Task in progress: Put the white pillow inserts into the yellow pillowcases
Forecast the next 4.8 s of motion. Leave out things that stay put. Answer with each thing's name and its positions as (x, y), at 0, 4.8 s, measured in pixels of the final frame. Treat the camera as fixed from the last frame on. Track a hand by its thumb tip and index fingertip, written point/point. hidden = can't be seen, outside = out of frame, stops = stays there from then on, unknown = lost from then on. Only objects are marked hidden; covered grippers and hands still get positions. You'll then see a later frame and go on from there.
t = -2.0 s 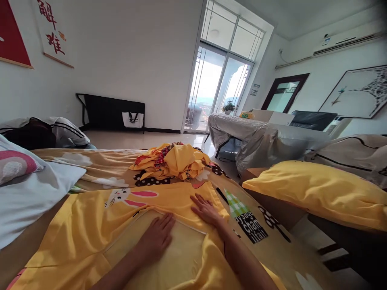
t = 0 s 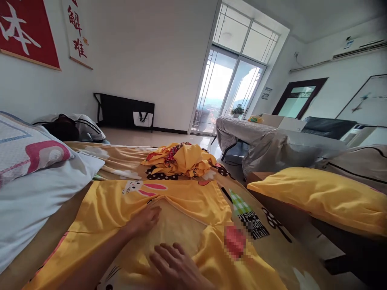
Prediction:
left hand: (158, 218)/(163, 211) (145, 202)/(147, 206)

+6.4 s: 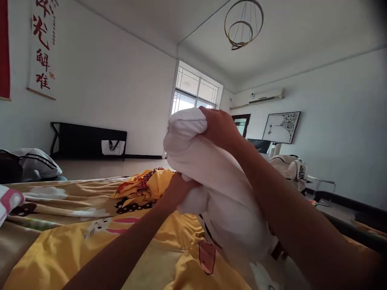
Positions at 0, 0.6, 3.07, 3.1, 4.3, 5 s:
yellow rabbit-print pillowcase: (130, 254) (130, 254) outside outside outside outside
white pillow insert: (218, 189) (203, 214) (199, 246) (200, 244) (193, 249) hidden
left hand: (200, 182)/(194, 174) (154, 196)/(151, 198) (107, 247)/(114, 243) (106, 254)/(114, 250) outside outside
right hand: (194, 131)/(196, 128) (164, 213)/(165, 196) (131, 240)/(133, 237) (133, 240)/(134, 236) (128, 253)/(126, 251) unknown

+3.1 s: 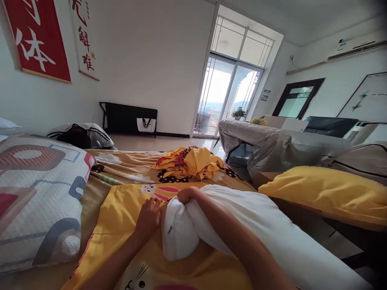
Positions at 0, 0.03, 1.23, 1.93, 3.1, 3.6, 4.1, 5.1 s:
yellow rabbit-print pillowcase: (148, 246) (148, 249) (146, 270) (153, 284) outside (134, 274) stops
white pillow insert: (248, 230) (248, 228) (250, 235) hidden (245, 241) (242, 237) (239, 233) (242, 239)
left hand: (159, 209)/(163, 207) (159, 214)/(164, 212) (153, 281)/(152, 283) (166, 249)/(163, 258) (165, 254)/(158, 265) (175, 221)/(164, 239) (166, 218)/(157, 235) (185, 270)/(181, 275)
right hand: (176, 207)/(176, 205) (177, 207)/(178, 204) (179, 220)/(176, 217) unknown

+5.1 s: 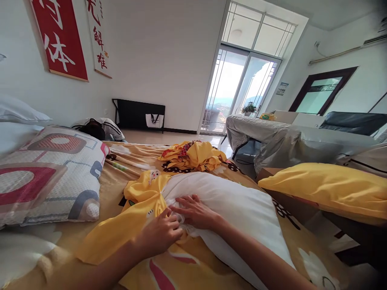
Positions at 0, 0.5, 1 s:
yellow rabbit-print pillowcase: (139, 227) (141, 231) (149, 236)
left hand: (179, 233)/(175, 237) (197, 227)/(193, 225) (131, 228)/(132, 226)
right hand: (183, 219)/(171, 210) (177, 212)/(171, 211) (180, 255)/(183, 255)

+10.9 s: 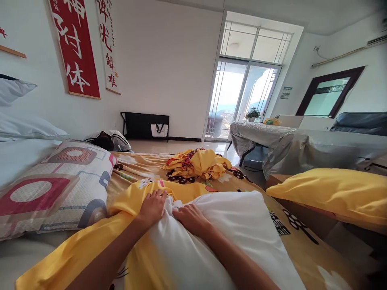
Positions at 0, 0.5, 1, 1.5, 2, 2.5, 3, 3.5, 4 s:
yellow rabbit-print pillowcase: (124, 238) (126, 231) (132, 230) (120, 233) (134, 229) (138, 227) (158, 224) (148, 229) (138, 228)
white pillow insert: (224, 238) (226, 237) (228, 242) (214, 248) (224, 256) stops
left hand: (159, 206)/(166, 194) (172, 188)/(173, 185) (183, 203)/(184, 204) (188, 195)/(186, 200) (198, 211)/(196, 212) (194, 253)/(196, 255) (137, 187)/(147, 189) (147, 197)/(149, 193) (136, 193)/(133, 193)
right hand: (176, 216)/(178, 217) (163, 226)/(160, 227) (174, 218)/(172, 216) (204, 218)/(201, 218) (206, 213)/(203, 212) (174, 194)/(178, 192) (190, 183)/(196, 193) (191, 197)/(193, 203) (191, 190)/(193, 196)

